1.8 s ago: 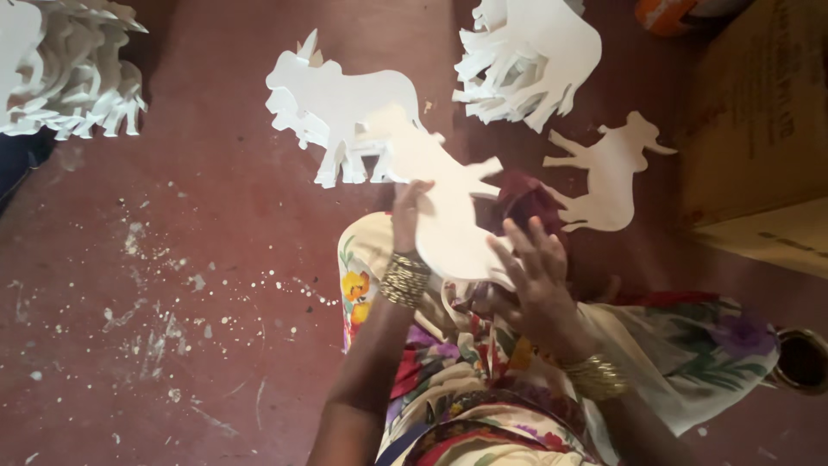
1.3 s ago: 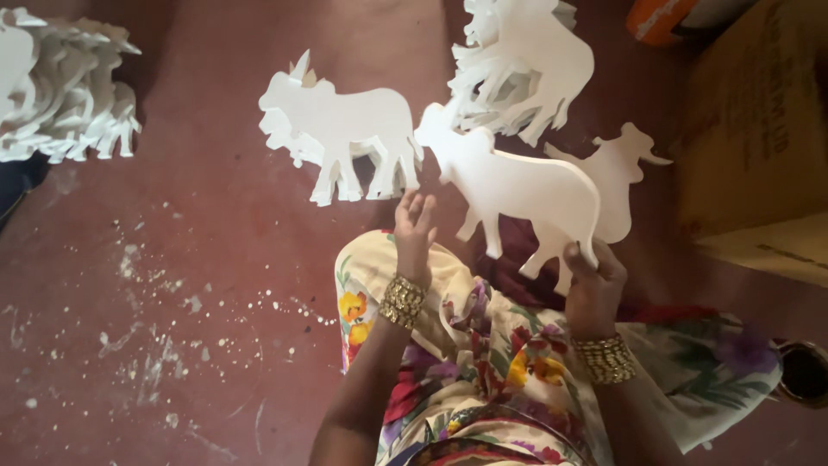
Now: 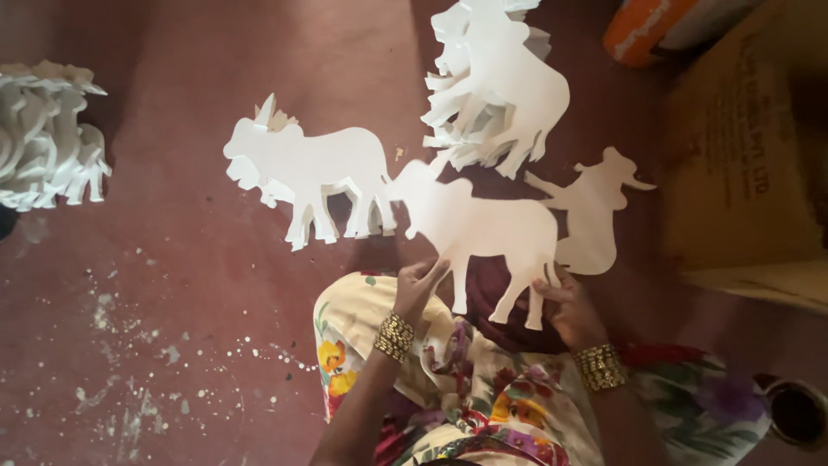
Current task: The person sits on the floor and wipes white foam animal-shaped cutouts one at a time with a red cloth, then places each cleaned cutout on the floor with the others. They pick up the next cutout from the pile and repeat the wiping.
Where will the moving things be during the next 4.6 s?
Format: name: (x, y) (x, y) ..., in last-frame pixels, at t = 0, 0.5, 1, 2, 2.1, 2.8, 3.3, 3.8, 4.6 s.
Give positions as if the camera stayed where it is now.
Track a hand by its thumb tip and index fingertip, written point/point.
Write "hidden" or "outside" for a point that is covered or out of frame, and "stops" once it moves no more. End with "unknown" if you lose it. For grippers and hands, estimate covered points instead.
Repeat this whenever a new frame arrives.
white foam bull cutout: (481, 229) (475, 227) (472, 249) (584, 231) (624, 219) (618, 185) (621, 213) stops
white foam bull cutout: (591, 210) (596, 204) (581, 239) (509, 232) (509, 232) (509, 232) (506, 242) (511, 257) (559, 287)
left hand: (447, 261)/(452, 261) (440, 263)/(446, 266) (436, 273)/(445, 267) (505, 221)/(511, 212) (501, 231)/(501, 215) (500, 309)/(492, 307) (498, 315)/(461, 259) (499, 331)/(481, 302) (446, 257)/(447, 207)
right hand: (535, 277)/(529, 258) (545, 239)/(617, 205) (556, 246)/(556, 245) (602, 279)/(602, 263) (625, 270)/(636, 252) (627, 214)/(625, 211) (497, 240)/(520, 232) (496, 254)/(500, 252) (601, 266)/(601, 250)

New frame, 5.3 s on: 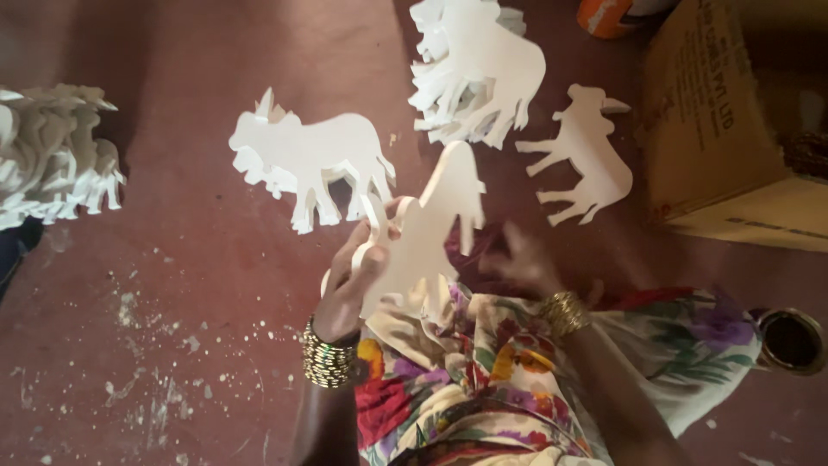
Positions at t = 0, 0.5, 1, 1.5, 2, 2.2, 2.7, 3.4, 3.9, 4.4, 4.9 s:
white foam bull cutout: (417, 239) (461, 315) (496, 280) (461, 288) (466, 275) (528, 282) (480, 311) (464, 313) (435, 279) (417, 314) (424, 334)
dark red cloth: (479, 256) (717, 299) (478, 307) (494, 311) (498, 312) (480, 293) (504, 276) (511, 288) (517, 297) (532, 293) (504, 273)
left hand: (379, 249)/(397, 212) (324, 260)/(389, 280) (410, 287)/(433, 275) (387, 264)/(419, 261) (387, 267)/(412, 255) (412, 267)/(462, 266) (454, 270)/(468, 260) (347, 244)/(366, 239) (413, 221)/(402, 187) (398, 231)/(448, 233) (414, 244)/(461, 231)
right hand: (497, 261)/(501, 242) (760, 274)/(766, 245) (440, 335)/(457, 306) (452, 349)/(448, 339) (458, 340)/(455, 319) (437, 328)/(454, 294) (481, 287)/(495, 263) (528, 334)/(520, 317) (481, 360)/(498, 340) (539, 313)/(544, 283) (463, 274)/(476, 240)

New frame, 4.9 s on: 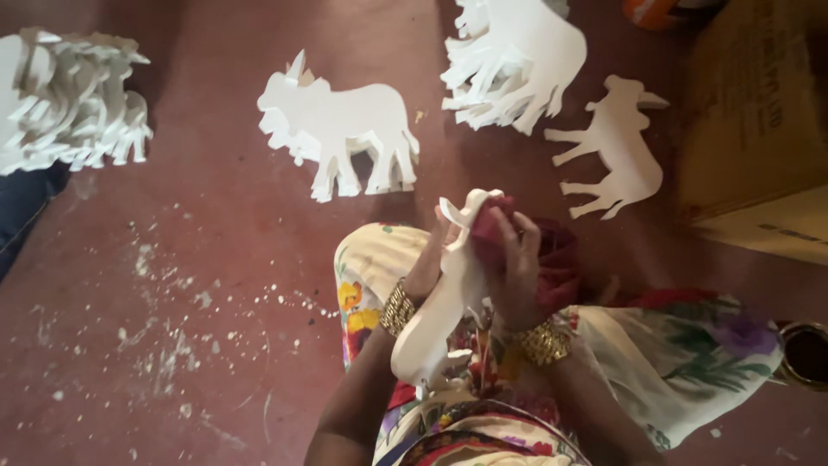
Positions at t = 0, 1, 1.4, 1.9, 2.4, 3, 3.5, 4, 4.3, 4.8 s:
white foam bull cutout: (442, 295) (450, 298) (445, 292) (444, 264) (471, 268) (436, 276) (406, 203) (406, 210) (389, 192) (605, 164)
dark red cloth: (524, 252) (515, 233) (507, 246) (495, 287) (510, 290) (505, 269) (512, 272) (520, 237) (518, 263) (527, 260)
left hand: (433, 217)/(482, 210) (450, 219)/(501, 217) (449, 210)/(496, 221) (439, 214)/(462, 212) (495, 219)/(490, 200) (441, 251)/(461, 263) (377, 222)/(410, 185) (385, 235)/(414, 208) (390, 211)/(409, 188) (532, 158)/(544, 136)
right hand: (481, 252)/(497, 219) (479, 237)/(488, 216) (494, 253)/(491, 231) (420, 340)/(417, 318) (435, 351)/(430, 333) (455, 284)/(441, 273) (483, 313)/(479, 303) (494, 271)/(509, 232) (481, 315)/(477, 289) (623, 235)/(639, 222)

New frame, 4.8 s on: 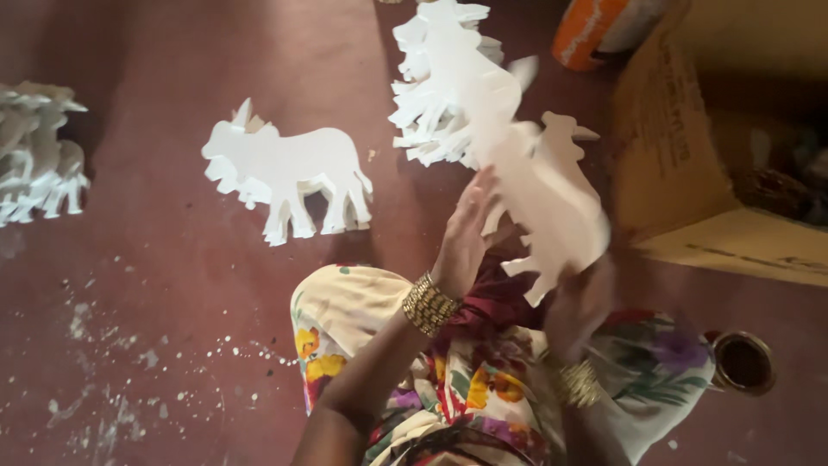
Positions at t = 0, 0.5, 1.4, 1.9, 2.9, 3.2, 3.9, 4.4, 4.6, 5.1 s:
white foam bull cutout: (543, 201) (581, 188) (567, 176) stops
white foam bull cutout: (466, 75) (466, 75) (466, 75) (467, 81) (404, 264) (389, 327) (354, 349) (389, 357) (381, 287) (409, 273)
dark red cloth: (494, 295) (494, 295) (494, 295) (494, 295) (494, 295) (494, 295) (480, 288) (506, 352) (409, 347) (425, 333)
left hand: (475, 200)/(487, 176) (493, 293)/(487, 273) (473, 226)/(471, 215) (443, 193)/(446, 190) (313, 240)/(363, 190) (327, 321)/(362, 258) (289, 375)/(325, 276) (363, 323)/(399, 270) (351, 318)/(384, 259) (380, 302)/(404, 260)
right hand: (568, 265)/(580, 251) (599, 232)/(604, 219) (529, 120)/(529, 119) (506, 90)/(509, 93) (487, 218)/(474, 224) (489, 256)/(496, 240) (484, 313)/(482, 304) (585, 429)/(561, 396) (364, 390)/(358, 378) (372, 383)/(371, 346)

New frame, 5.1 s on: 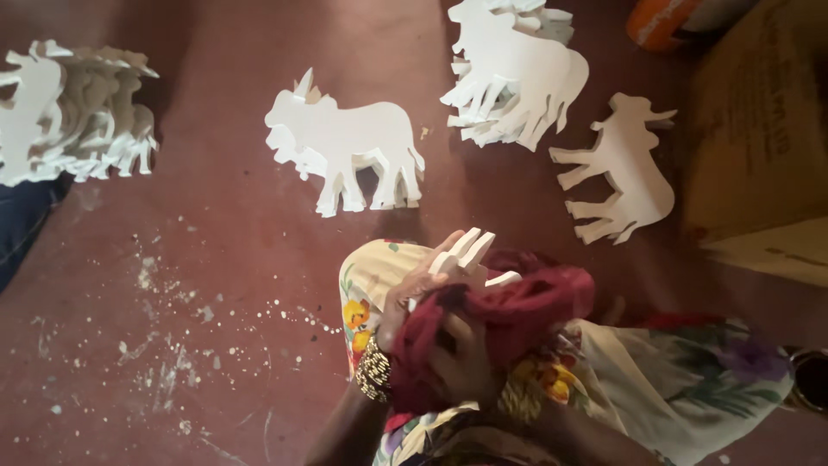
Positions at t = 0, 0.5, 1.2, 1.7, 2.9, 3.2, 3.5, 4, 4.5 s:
white foam bull cutout: (468, 256) (434, 313) (444, 297) (449, 320) (474, 311) (439, 281) (426, 321) (432, 297) (424, 299)
dark red cloth: (485, 317) (529, 296) (533, 278) (533, 278) (566, 335) (535, 341) (500, 297) (501, 311) (497, 323)
left hand: (436, 282)/(460, 243) (384, 304)/(406, 257) (379, 271)/(380, 223) (416, 257)/(423, 245) (464, 234)/(461, 210) (410, 211)/(436, 195) (419, 237)/(448, 235) (407, 238)/(437, 219) (400, 223)/(441, 199)
right hand: (422, 360)/(423, 324) (493, 276)/(485, 254) (527, 295)/(491, 300) (485, 307)/(468, 290) (540, 383)/(543, 356) (467, 413)/(473, 368) (450, 276)/(474, 251) (470, 323)/(477, 297) (423, 417)/(406, 419)

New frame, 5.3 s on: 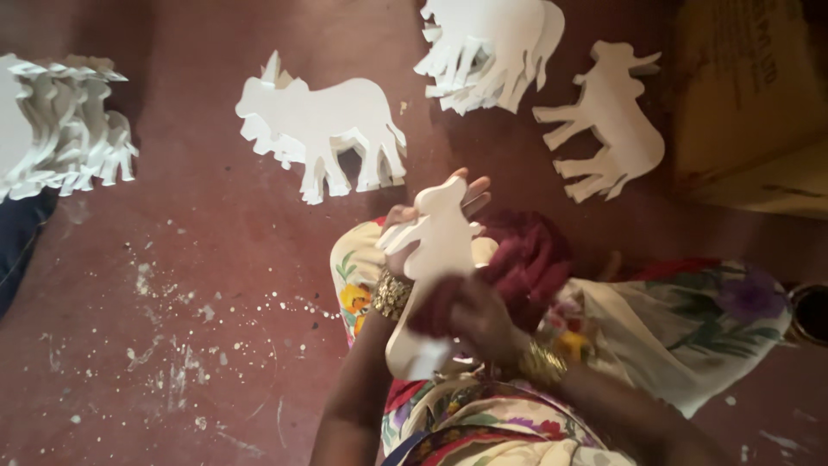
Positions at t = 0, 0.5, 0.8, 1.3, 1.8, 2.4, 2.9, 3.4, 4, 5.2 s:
white foam bull cutout: (437, 265) (459, 290) (470, 304) (468, 304) (467, 304) (443, 290) (474, 303) (443, 281) (416, 280) (644, 125)
dark red cloth: (498, 278) (537, 217) (525, 202) (522, 256) (554, 233) (513, 249) (490, 209) (513, 258) (501, 273) (522, 276)
left hand: (416, 216)/(457, 181) (442, 246)/(473, 217) (474, 246)/(511, 217) (474, 221)/(514, 198) (472, 223)/(511, 206) (431, 215)/(476, 187) (459, 237)/(505, 234) (413, 226)/(463, 230) (401, 256)/(440, 254) (564, 145)/(533, 134)
right hand: (448, 307)/(437, 304) (521, 245)/(515, 214) (522, 204)/(521, 182) (539, 278)/(513, 285) (530, 264)/(518, 229) (496, 276)/(493, 262) (503, 193)/(490, 195) (483, 283)/(497, 257) (467, 342)/(448, 306) (673, 181)/(674, 172)

